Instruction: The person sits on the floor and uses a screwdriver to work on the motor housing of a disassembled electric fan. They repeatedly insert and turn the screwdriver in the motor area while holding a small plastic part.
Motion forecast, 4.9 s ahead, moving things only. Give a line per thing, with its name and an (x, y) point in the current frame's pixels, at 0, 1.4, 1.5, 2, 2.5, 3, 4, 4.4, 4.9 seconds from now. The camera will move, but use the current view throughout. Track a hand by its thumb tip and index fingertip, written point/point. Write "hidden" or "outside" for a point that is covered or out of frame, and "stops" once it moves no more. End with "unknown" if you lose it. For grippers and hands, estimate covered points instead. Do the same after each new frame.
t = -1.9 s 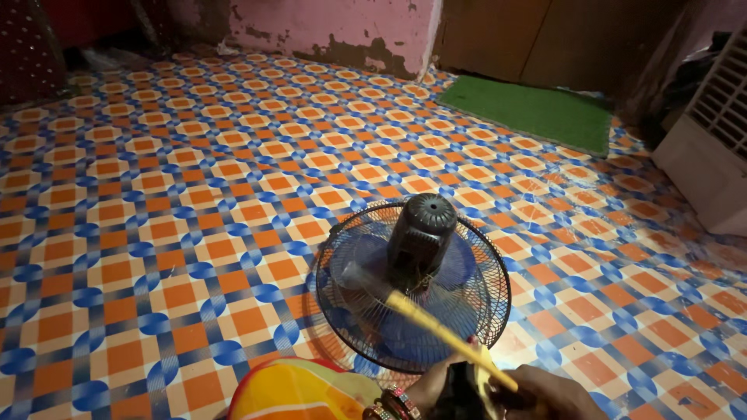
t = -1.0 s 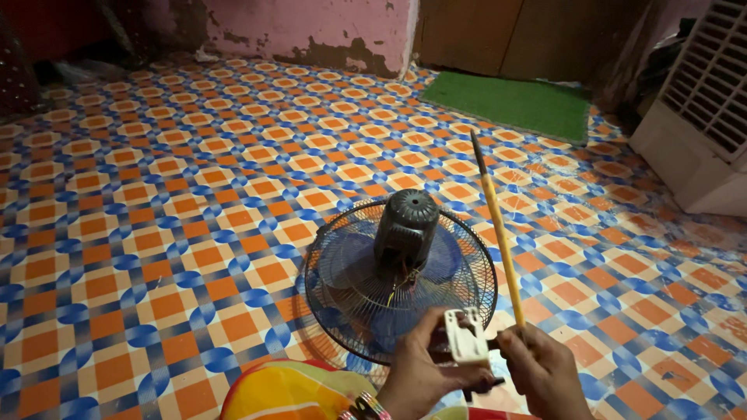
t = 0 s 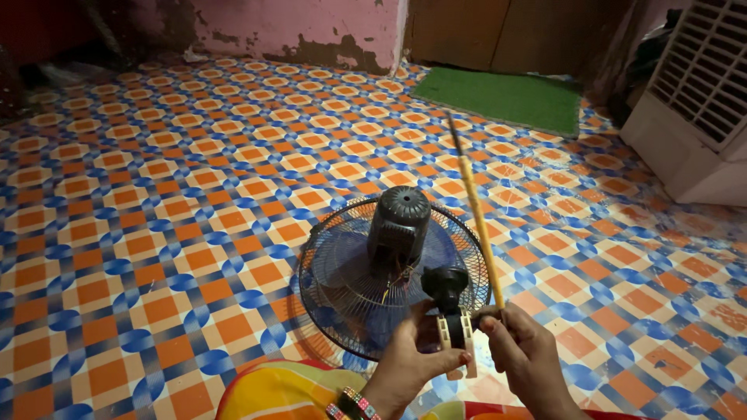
long yellow screwdriver: (484, 245) (488, 236) (464, 244) (466, 240) (473, 245) (473, 240) (475, 245) (461, 267) (451, 268)
cream and black plastic fan bracket: (453, 317) (446, 319) (448, 320) (436, 311) (438, 307) (441, 308) (437, 304) (423, 317) (413, 320)
left hand: (465, 355)/(448, 305) (449, 330)/(447, 309) (454, 337)/(453, 313) (431, 309)/(437, 303) (437, 305)/(438, 296) (444, 324)/(433, 294) (434, 331)/(417, 269) (424, 323)/(421, 309) (400, 306)/(417, 323)
right hand: (490, 322)/(482, 325) (484, 335)/(479, 293) (485, 321)/(483, 304) (468, 329)/(466, 283) (473, 287)/(469, 299) (476, 287)/(474, 306) (469, 305)/(456, 296) (458, 305)/(455, 320) (447, 305)/(445, 322)

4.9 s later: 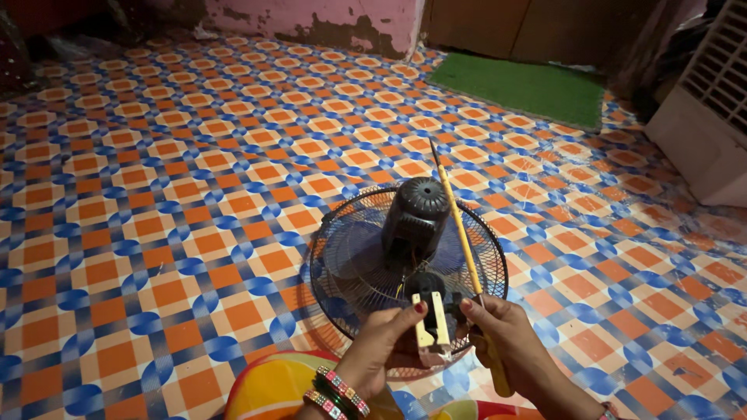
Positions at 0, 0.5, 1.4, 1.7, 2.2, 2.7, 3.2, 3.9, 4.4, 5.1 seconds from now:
long yellow screwdriver: (470, 264) (505, 253) (485, 254) (461, 250) (471, 240) (484, 239) (490, 258) (498, 252) (505, 253) (487, 255)
cream and black plastic fan bracket: (431, 315) (381, 303) (380, 305) (394, 313) (401, 312) (421, 322) (424, 306) (460, 313) (450, 312) (432, 310)
left hand: (419, 300)/(434, 318) (355, 290)/(393, 303) (363, 296)/(390, 298) (369, 301)/(410, 318) (380, 303)/(413, 324) (394, 302)/(418, 314) (414, 304)/(404, 315) (476, 348)/(434, 275) (467, 340)/(432, 280) (439, 351)/(432, 302)
right hand: (466, 301)/(462, 318) (498, 291)/(491, 308) (470, 305)/(463, 293) (452, 302)/(439, 276) (454, 309)/(444, 280) (463, 312)/(455, 286) (462, 313)/(458, 301) (472, 325)/(466, 319) (476, 313)/(470, 302) (458, 299)/(453, 292)

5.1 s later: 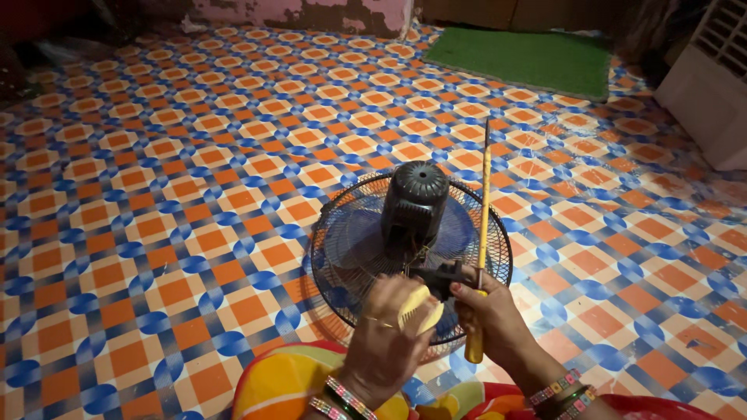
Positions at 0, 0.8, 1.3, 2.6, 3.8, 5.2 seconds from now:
long yellow screwdriver: (483, 239) (493, 265) (500, 265) (475, 266) (445, 264) (483, 269)
cream and black plastic fan bracket: (427, 299) (374, 287) (373, 286) (361, 270) (382, 310) (383, 279)
left hand: (435, 340)/(422, 293) (382, 313)/(365, 270) (380, 308)/(369, 266) (364, 284)/(347, 247) (385, 337)/(376, 290) (382, 300)/(378, 260)
right hand: (454, 285)/(450, 278) (468, 294)/(465, 280) (475, 293)/(470, 280) (453, 305)/(444, 286) (420, 305)/(417, 290) (454, 295)/(452, 284)

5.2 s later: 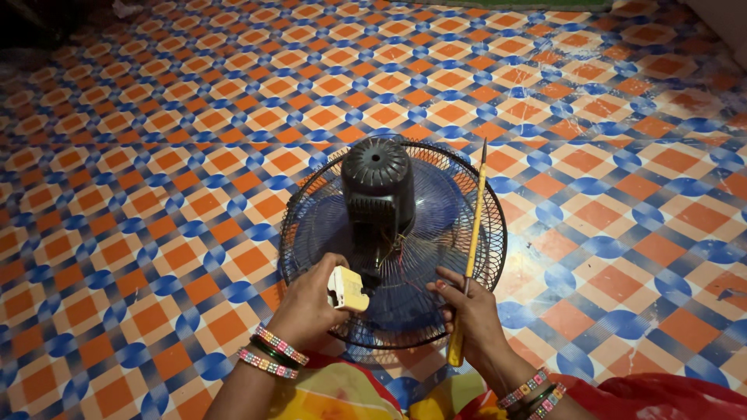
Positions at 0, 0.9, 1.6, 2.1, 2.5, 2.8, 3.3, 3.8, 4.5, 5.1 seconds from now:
long yellow screwdriver: (473, 249) (423, 259) (439, 242) (461, 265) (435, 260) (433, 259) (425, 253) (419, 252) (416, 257) (416, 247)
cream and black plastic fan bracket: (353, 286) (316, 316) (317, 311) (347, 302) (373, 311) (371, 314) (366, 302) (366, 307) (360, 292) (359, 282)
left hand: (355, 310)/(344, 265) (322, 341)/(304, 295) (323, 337)/(308, 290) (353, 322)/(344, 276) (372, 358)/(371, 334) (365, 347)/(364, 320) (360, 321)/(353, 281) (343, 323)/(354, 291) (353, 309)/(351, 272) (362, 305)/(350, 260)
right hand: (441, 286)/(440, 269) (387, 290)/(388, 268) (402, 261)/(407, 240) (427, 291)/(427, 273) (403, 298)/(397, 289) (402, 294)/(397, 285) (395, 284)/(394, 276) (389, 289)/(391, 276) (387, 296)/(393, 274) (387, 295)/(396, 270)

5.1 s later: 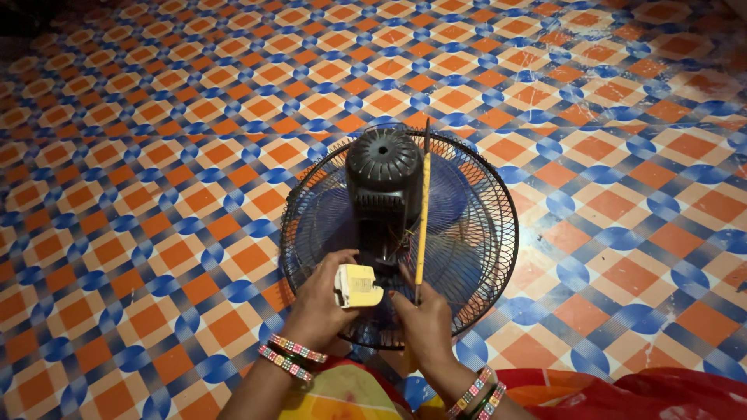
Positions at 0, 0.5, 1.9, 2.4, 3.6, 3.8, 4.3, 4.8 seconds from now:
long yellow screwdriver: (421, 245) (419, 245) (550, 258) (532, 277) (535, 264) (529, 264) (516, 231) (514, 235)
cream and black plastic fan bracket: (363, 282) (362, 259) (374, 253) stops
left hand: (368, 307)/(354, 260) (367, 274)/(341, 234) (385, 266)/(352, 238) stops
right hand: (392, 295)/(401, 269) (390, 288)/(395, 265) (655, 337)/(627, 285) (610, 313)/(591, 277) (626, 297)/(593, 265) (601, 294)/(574, 266) (585, 241)/(597, 232) (585, 244)/(594, 238)

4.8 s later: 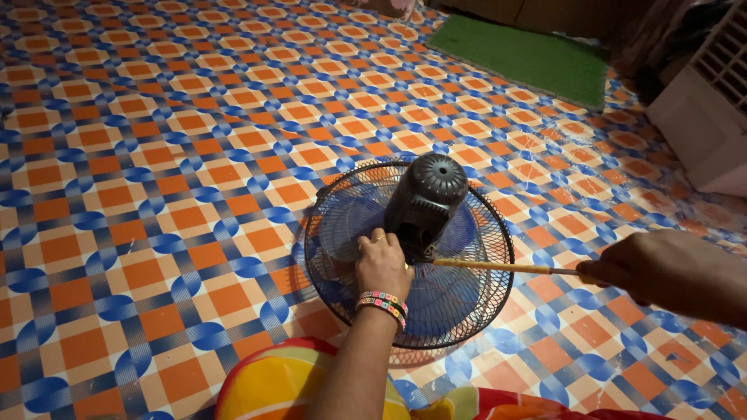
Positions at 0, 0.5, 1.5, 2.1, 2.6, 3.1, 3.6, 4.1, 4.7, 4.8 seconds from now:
long yellow screwdriver: (537, 270) (533, 266) (527, 249) (519, 246) (525, 251) (527, 258) (527, 252) (524, 250) (530, 261) (529, 261)
right hand: (598, 287)/(600, 286) (584, 267)/(601, 279) (592, 266)/(583, 249) (565, 251)/(554, 241) (609, 271)/(589, 259) (577, 263)/(598, 268) (589, 252)/(612, 253) (609, 260)/(570, 241) (585, 272)/(601, 270) (602, 283)/(609, 260)

